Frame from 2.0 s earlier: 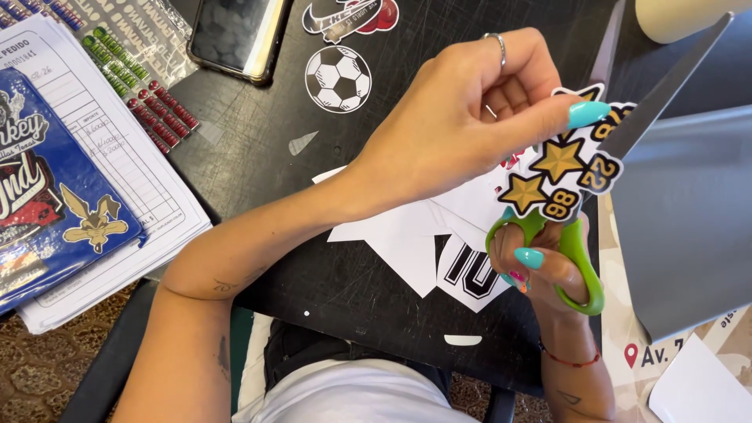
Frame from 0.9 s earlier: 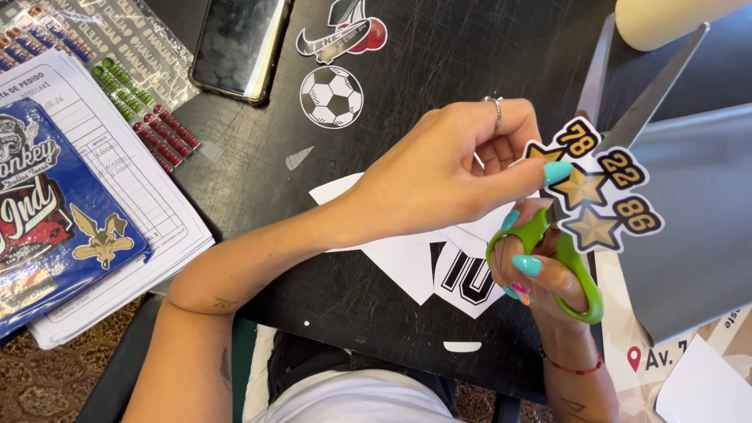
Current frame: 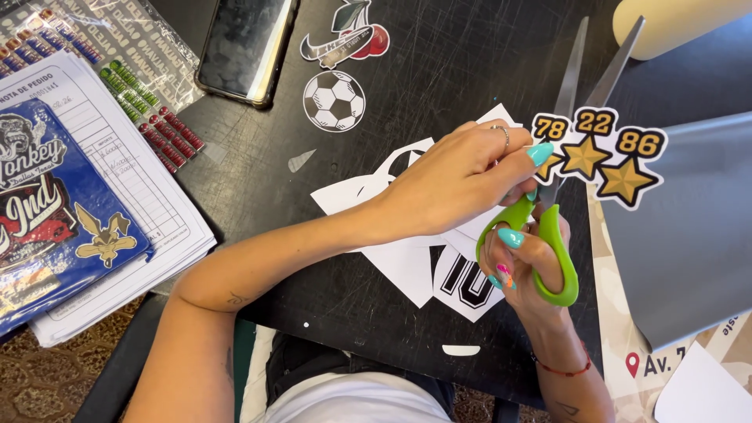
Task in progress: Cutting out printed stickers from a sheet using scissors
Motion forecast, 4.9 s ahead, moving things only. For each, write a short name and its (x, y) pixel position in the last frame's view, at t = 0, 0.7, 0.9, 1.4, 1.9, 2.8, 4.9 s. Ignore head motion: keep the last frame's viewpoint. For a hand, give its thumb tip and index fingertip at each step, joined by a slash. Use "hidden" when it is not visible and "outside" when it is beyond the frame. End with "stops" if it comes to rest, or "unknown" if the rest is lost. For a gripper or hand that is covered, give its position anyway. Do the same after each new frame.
green-handled scissors: (549, 188) (552, 190) (549, 189) (544, 190) (635, 135) (618, 164) (697, 167)
three gold stars sticker with numbers: (593, 156) (587, 164) (583, 164) (571, 164) (540, 115) (401, 62) (352, 64)
printed sheet with red lips, daisy and pink bow: (498, 186) (498, 186) (498, 186) (498, 186) (498, 186) (498, 186) (478, 44)
left hand: (531, 154)/(499, 193) (523, 146)/(490, 187) (515, 149)/(491, 196) (507, 145)/(468, 175) (505, 106)/(501, 134) (374, 63)/(367, 63) (426, 3)/outside
right hand: (506, 234)/(499, 194) (510, 238)/(502, 212) (510, 238)/(503, 213) (504, 233)/(498, 210) (587, 144)/(595, 125) (581, 161)/(594, 136) (688, 180)/(655, 154)

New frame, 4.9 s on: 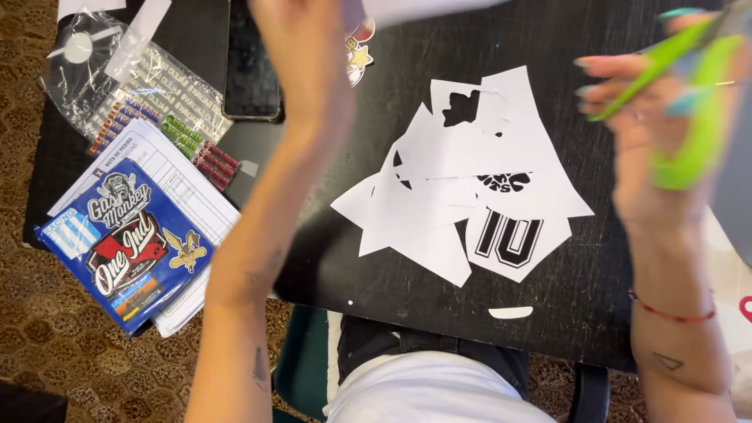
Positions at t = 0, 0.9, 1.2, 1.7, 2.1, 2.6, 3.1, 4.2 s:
green-handled scissors: (703, 53) (522, 102) (530, 105) (521, 109) (530, 116) (534, 116) (529, 118) (522, 120)
printed sheet with red lips, daisy and pink bow: (417, 7) (460, 2) (449, 15) (432, 13) (457, 31) (466, 33) (458, 34) (431, 39)
left hand: outside (422, 39)/(426, 28) (409, 45)/(415, 27) (396, 43)/(391, 6) (415, 67)/(417, 24) (420, 74)/(426, 40) (413, 75)/(424, 26) (385, 79)/(401, 35)
right hand: (686, 72)/(656, 54) (493, 166)/(496, 118) (498, 154)/(498, 123) (490, 158)/(492, 136) (493, 164)/(496, 138) (496, 162)/(499, 136) (497, 164)/(508, 157) (497, 174)/(497, 155)

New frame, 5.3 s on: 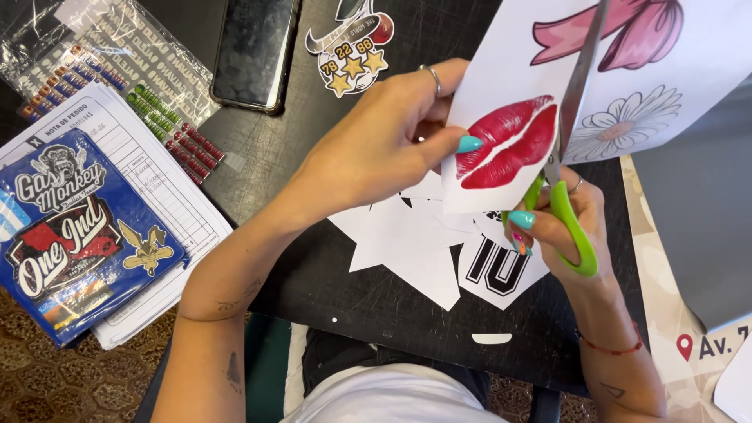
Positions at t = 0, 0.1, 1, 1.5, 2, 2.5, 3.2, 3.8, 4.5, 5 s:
green-handled scissors: (552, 168) (556, 169) (545, 168) (537, 172) (553, 170) (571, 168) (561, 166) (543, 171) (521, 184) (513, 189)
printed sheet with red lips, daisy and pink bow: (564, 106) (566, 107) (557, 110) (544, 111) (553, 101) (569, 103) (561, 97) (540, 103) (498, 117) (488, 120)
left hand: (464, 132)/(486, 116) (465, 136)/(479, 129) (441, 120)/(494, 86) (436, 89)/(468, 88) (463, 98)/(470, 99) (494, 137)/(479, 131) (470, 100)/(471, 82) (444, 70)/(448, 35) (428, 51)/(408, 53) (429, 38)/(411, 63)
right hand: (517, 218)/(521, 209) (519, 220)/(521, 199) (518, 219)/(516, 194) (517, 227)/(507, 194) (524, 222)/(517, 193) (531, 213)/(540, 211) (532, 218)/(522, 191) (520, 224)/(511, 201) (514, 241)/(496, 214) (512, 244)/(489, 217)

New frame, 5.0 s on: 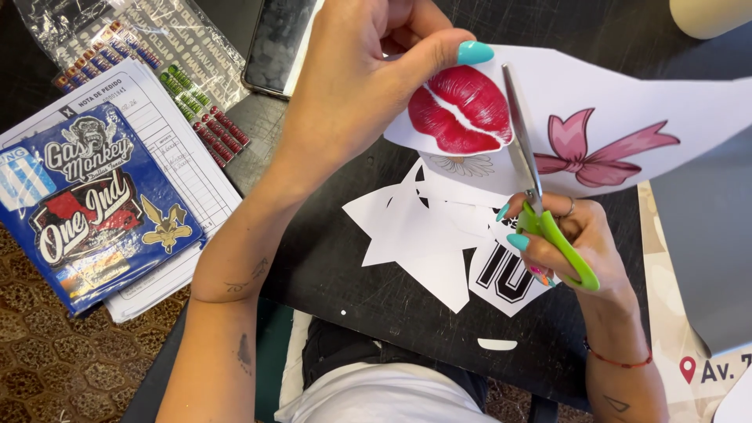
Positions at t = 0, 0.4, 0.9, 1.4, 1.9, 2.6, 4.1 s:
green-handled scissors: (533, 194) (583, 176) (580, 180) (583, 179) (583, 179) (572, 184) (553, 191)
printed sheet with red lips, daisy and pink bow: (529, 118) (593, 76) (584, 105) (590, 107) (589, 106) (578, 105) (533, 110)
left hand: (481, 33)/(458, 57) (535, 47)/(508, 46) (526, 70)/(533, 72) (530, 78)/(536, 80) (526, 75)/(533, 78) (518, 65)/(471, 95) (502, 68)/(435, 95)
right hand: (528, 248)/(507, 220) (542, 220)/(540, 198) (547, 237)/(531, 188) (548, 229)/(540, 190) (540, 221)/(539, 194) (534, 228)/(531, 203) (515, 236)/(515, 208)

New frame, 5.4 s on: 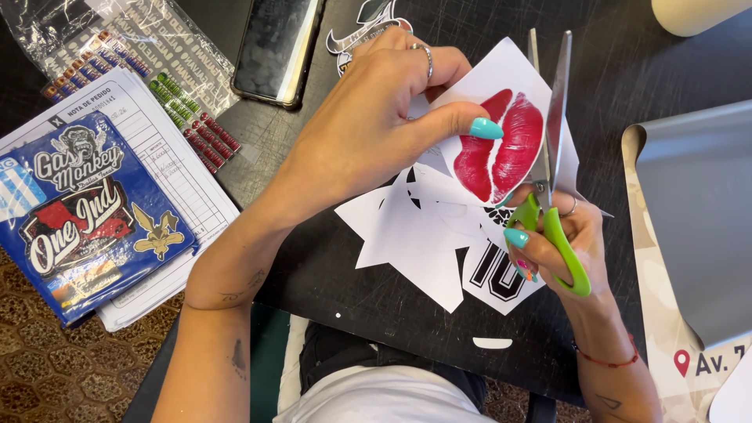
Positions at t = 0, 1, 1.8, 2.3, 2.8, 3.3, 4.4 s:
green-handled scissors: (544, 188) (531, 196) (536, 194) (529, 198) (529, 204) (522, 206) (536, 197)
printed sheet with red lips, daisy and pink bow: (505, 139) (478, 136) (490, 158) (477, 159) (472, 163) (474, 182) (489, 176)
left hand: (487, 111)/(423, 118) (475, 94)/(448, 104) (489, 125)/(461, 136) (485, 124)/(458, 134) (481, 127)/(454, 133) (489, 154)/(454, 154) (498, 145)/(466, 146)
right hand: (509, 232)/(509, 214) (502, 235)/(501, 219) (502, 242)/(507, 223) (506, 245)/(498, 215) (506, 245)/(499, 222) (495, 253)/(497, 230) (510, 241)/(515, 231)

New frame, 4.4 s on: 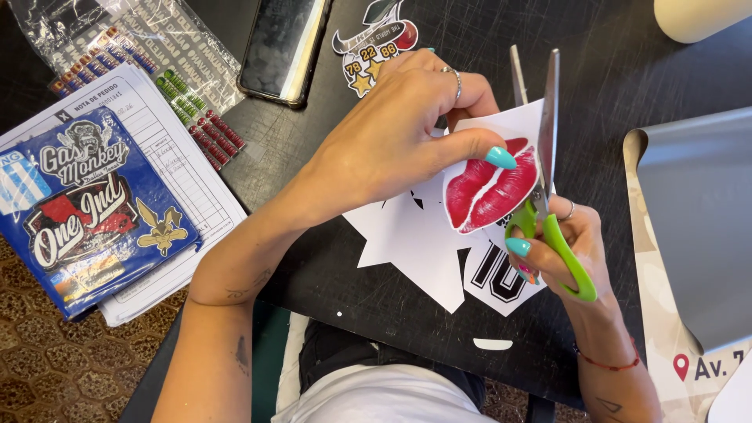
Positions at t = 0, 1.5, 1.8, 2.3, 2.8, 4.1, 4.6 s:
green-handled scissors: (541, 197) (596, 169) (589, 172) (593, 168) (600, 171) stops
printed sheet with red lips, daisy and pink bow: (496, 174) (580, 116) (575, 106) (577, 117) (587, 123) (590, 125) (590, 116)
left hand: (505, 144)/(474, 145) (545, 130)/(513, 160) (529, 111)/(500, 142) (538, 132)/(524, 158) (551, 142)/(510, 172) (551, 151)/(525, 176) (549, 130)/(521, 156)
right hand: (513, 241)/(519, 231) (555, 220)/(552, 182) (550, 222)/(545, 187) (548, 220)/(546, 177) (550, 221)/(551, 184) (549, 218)/(554, 175) (547, 224)/(551, 185)

